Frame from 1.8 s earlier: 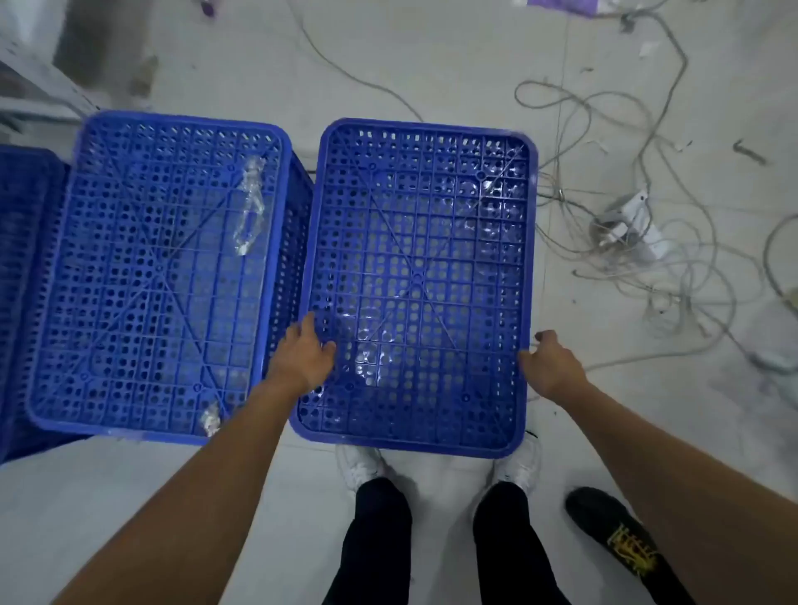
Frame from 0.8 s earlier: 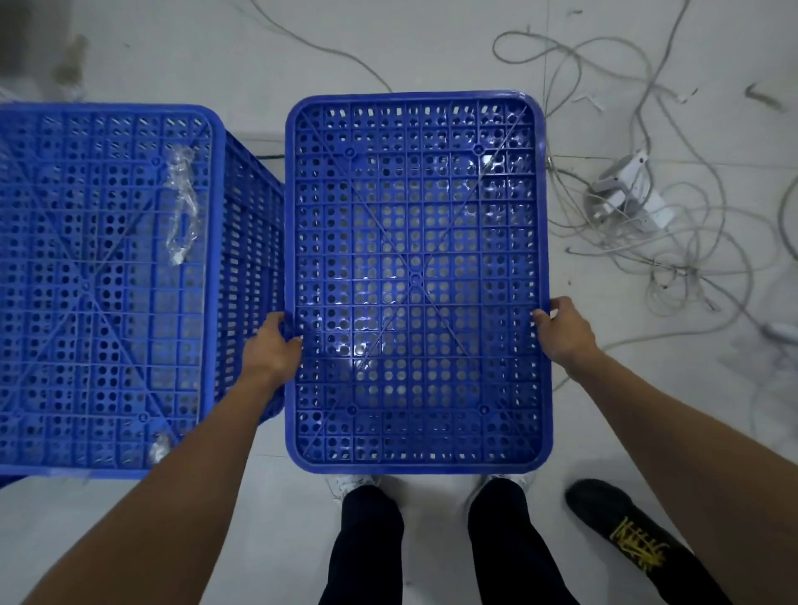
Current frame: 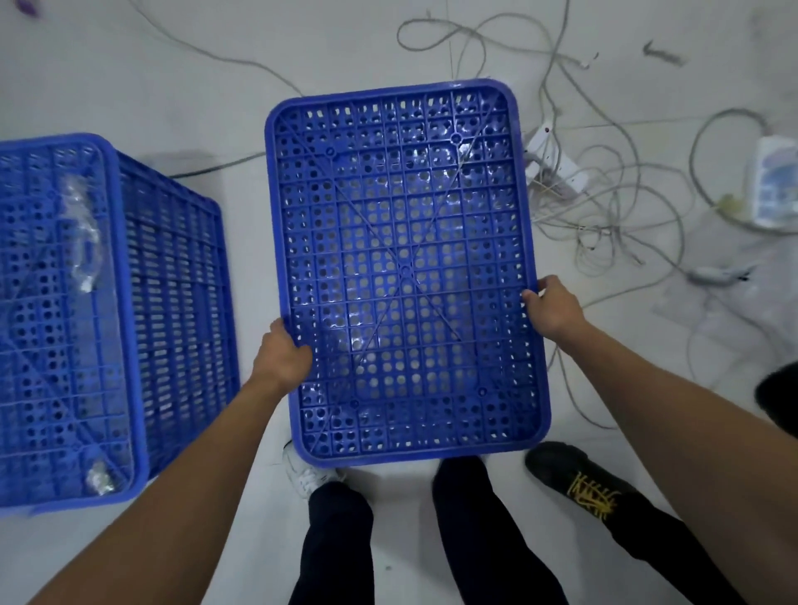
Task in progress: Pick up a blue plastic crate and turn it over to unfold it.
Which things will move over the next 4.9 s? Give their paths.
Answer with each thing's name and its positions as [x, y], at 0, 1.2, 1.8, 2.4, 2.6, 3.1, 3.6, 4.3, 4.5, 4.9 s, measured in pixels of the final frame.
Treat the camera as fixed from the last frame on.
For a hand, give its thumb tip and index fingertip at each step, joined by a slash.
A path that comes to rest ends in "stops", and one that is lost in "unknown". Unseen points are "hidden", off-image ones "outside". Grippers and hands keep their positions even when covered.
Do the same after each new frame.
dark blue plastic crate: [407, 272] [353, 275] [333, 287] [317, 286] [335, 277] [433, 257] [421, 264] [319, 289] [298, 291] [306, 295]
left hand: [307, 348]/[293, 325] [424, 338]/[416, 306] [359, 370]/[325, 351] [232, 375]/[205, 357] [246, 364]/[229, 361] [337, 332]/[319, 322] [319, 345]/[306, 331] [279, 324]/[284, 319] [284, 309]/[268, 295] [231, 352]/[195, 319]
right hand: [527, 289]/[538, 290] [444, 293]/[467, 301] [431, 273]/[442, 273] [466, 322]/[445, 357] [480, 318]/[462, 360] [565, 318]/[538, 344] [558, 316]/[537, 338] [367, 370]/[381, 388] [283, 385]/[308, 393] [302, 343]/[303, 342]

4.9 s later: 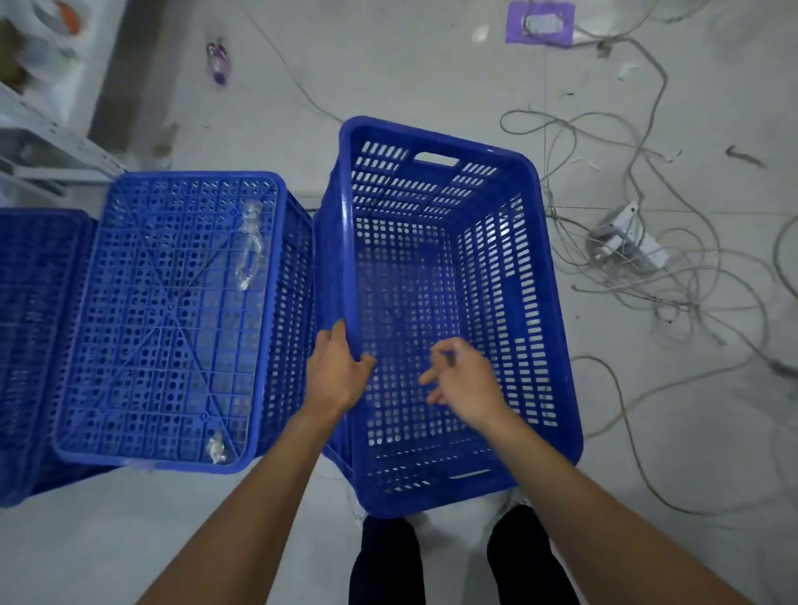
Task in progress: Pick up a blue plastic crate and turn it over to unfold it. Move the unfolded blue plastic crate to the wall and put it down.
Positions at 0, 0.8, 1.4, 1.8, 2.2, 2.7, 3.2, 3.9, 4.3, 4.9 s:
dark blue plastic crate: [439, 314] [432, 337] [447, 353] [483, 396] [407, 490] outside outside outside outside outside
left hand: [369, 351]/[342, 321] [351, 408]/[343, 401] [336, 369]/[325, 362] [288, 388]/[271, 379] outside unknown
right hand: [433, 353]/[430, 353] [530, 308]/[546, 307] [556, 308]/[569, 310] [657, 293]/[670, 300] [720, 198]/[767, 215] outside/[28, 283] unknown

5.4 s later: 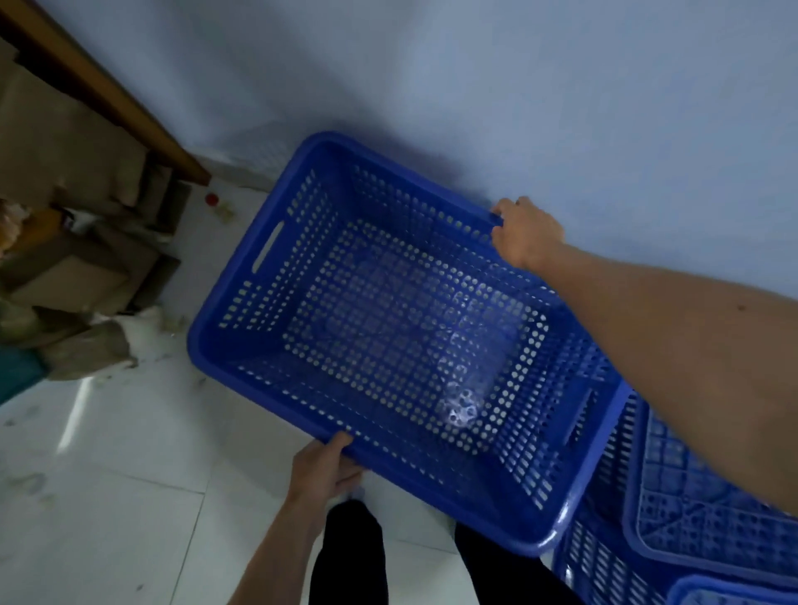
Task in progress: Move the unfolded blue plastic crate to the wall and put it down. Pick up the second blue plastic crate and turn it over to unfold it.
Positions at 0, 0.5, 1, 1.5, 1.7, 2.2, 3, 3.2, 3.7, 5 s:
dark blue plastic crate: [409, 339] [417, 326] [431, 326] [418, 321] [415, 316] [405, 295] [464, 257] stops
left hand: [355, 434]/[354, 438] [407, 422]/[405, 422] [407, 419]/[388, 451] [373, 424]/[368, 402] [374, 419]/[370, 397] [360, 399]/[353, 387] [446, 502]/[444, 450] [567, 589]/[537, 516] outside unknown
right hand: [498, 227]/[498, 211] [469, 219]/[475, 195] [468, 344]/[461, 318] [481, 447]/[467, 419] [482, 442]/[467, 417] [465, 424]/[460, 400] [661, 519]/[640, 506] outside outside unknown

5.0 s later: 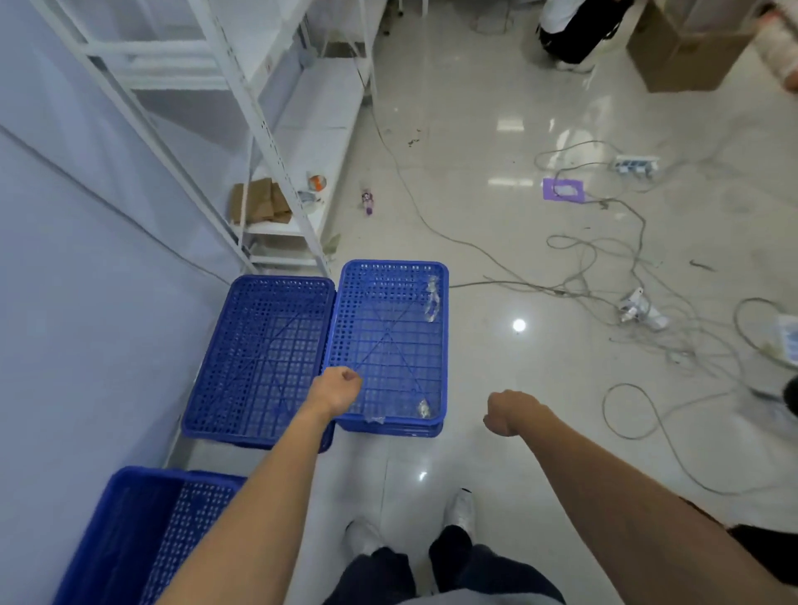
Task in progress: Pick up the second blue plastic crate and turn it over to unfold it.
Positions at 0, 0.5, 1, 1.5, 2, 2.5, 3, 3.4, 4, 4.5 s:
lighter blue plastic crate with tape scraps: [387, 343] [387, 343] [387, 343] [394, 340] [393, 344] [438, 355] [480, 365] [491, 369] [485, 366] [475, 362]
left hand: [354, 380]/[352, 389] [349, 351]/[346, 362] [340, 375]/[337, 372] [341, 392]/[332, 378] [348, 392]/[334, 380] [405, 402]/[376, 380] [453, 403]/[426, 384] [462, 408]/[437, 372] [540, 385]/[533, 377] [511, 363]/[497, 363]
right hand: [493, 413]/[497, 405] [466, 375]/[472, 382] [438, 374]/[448, 374] [439, 369]/[449, 371] [446, 374]/[456, 366] [502, 375]/[508, 370] [548, 385]/[554, 384] [562, 394]/[567, 396] [555, 389]/[565, 391] [501, 376]/[508, 373]

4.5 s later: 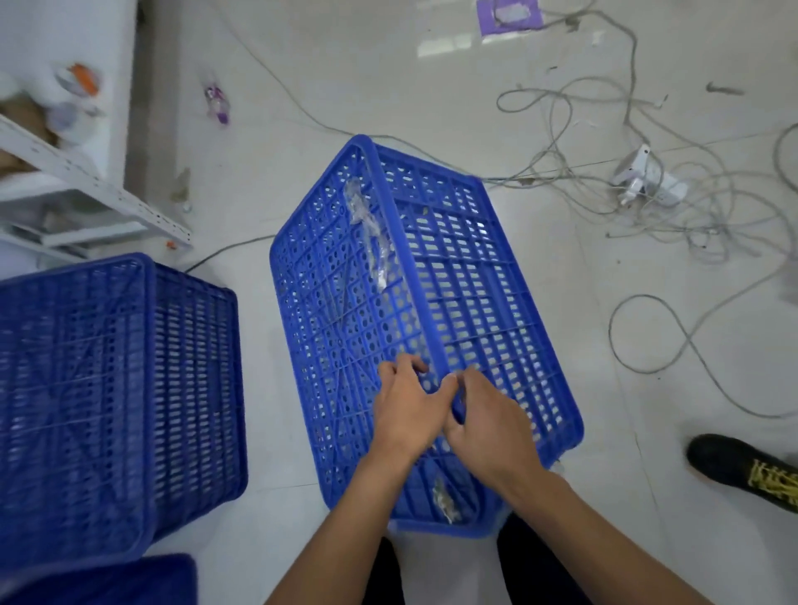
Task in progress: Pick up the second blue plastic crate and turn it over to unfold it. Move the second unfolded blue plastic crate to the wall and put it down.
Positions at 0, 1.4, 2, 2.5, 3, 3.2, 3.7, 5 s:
lighter blue plastic crate with tape scraps: [411, 334] [419, 322] [450, 312] [396, 323] [357, 333] [354, 340] [338, 361] [373, 365]
left hand: [457, 369]/[431, 368] [368, 407]/[368, 407] [374, 391]/[365, 375] [320, 407]/[292, 377] [332, 338]/[329, 341] [318, 365]/[290, 347] [261, 415]/[246, 409] [256, 378]/[267, 383]
right hand: [439, 402]/[453, 390] [537, 390]/[556, 411] [546, 378]/[553, 386] [469, 378]/[481, 407] [333, 396]/[358, 422] [354, 374]/[363, 401] [457, 372]/[479, 368] [472, 322]/[484, 320]

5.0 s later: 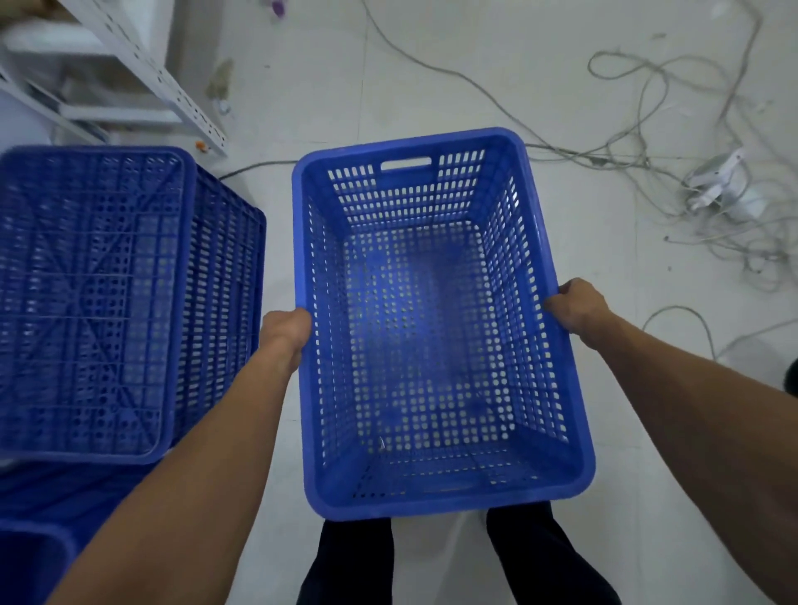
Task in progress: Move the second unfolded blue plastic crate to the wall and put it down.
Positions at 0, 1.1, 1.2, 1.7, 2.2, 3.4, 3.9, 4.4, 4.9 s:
lighter blue plastic crate with tape scraps: [434, 327] outside hidden hidden hidden outside outside outside outside

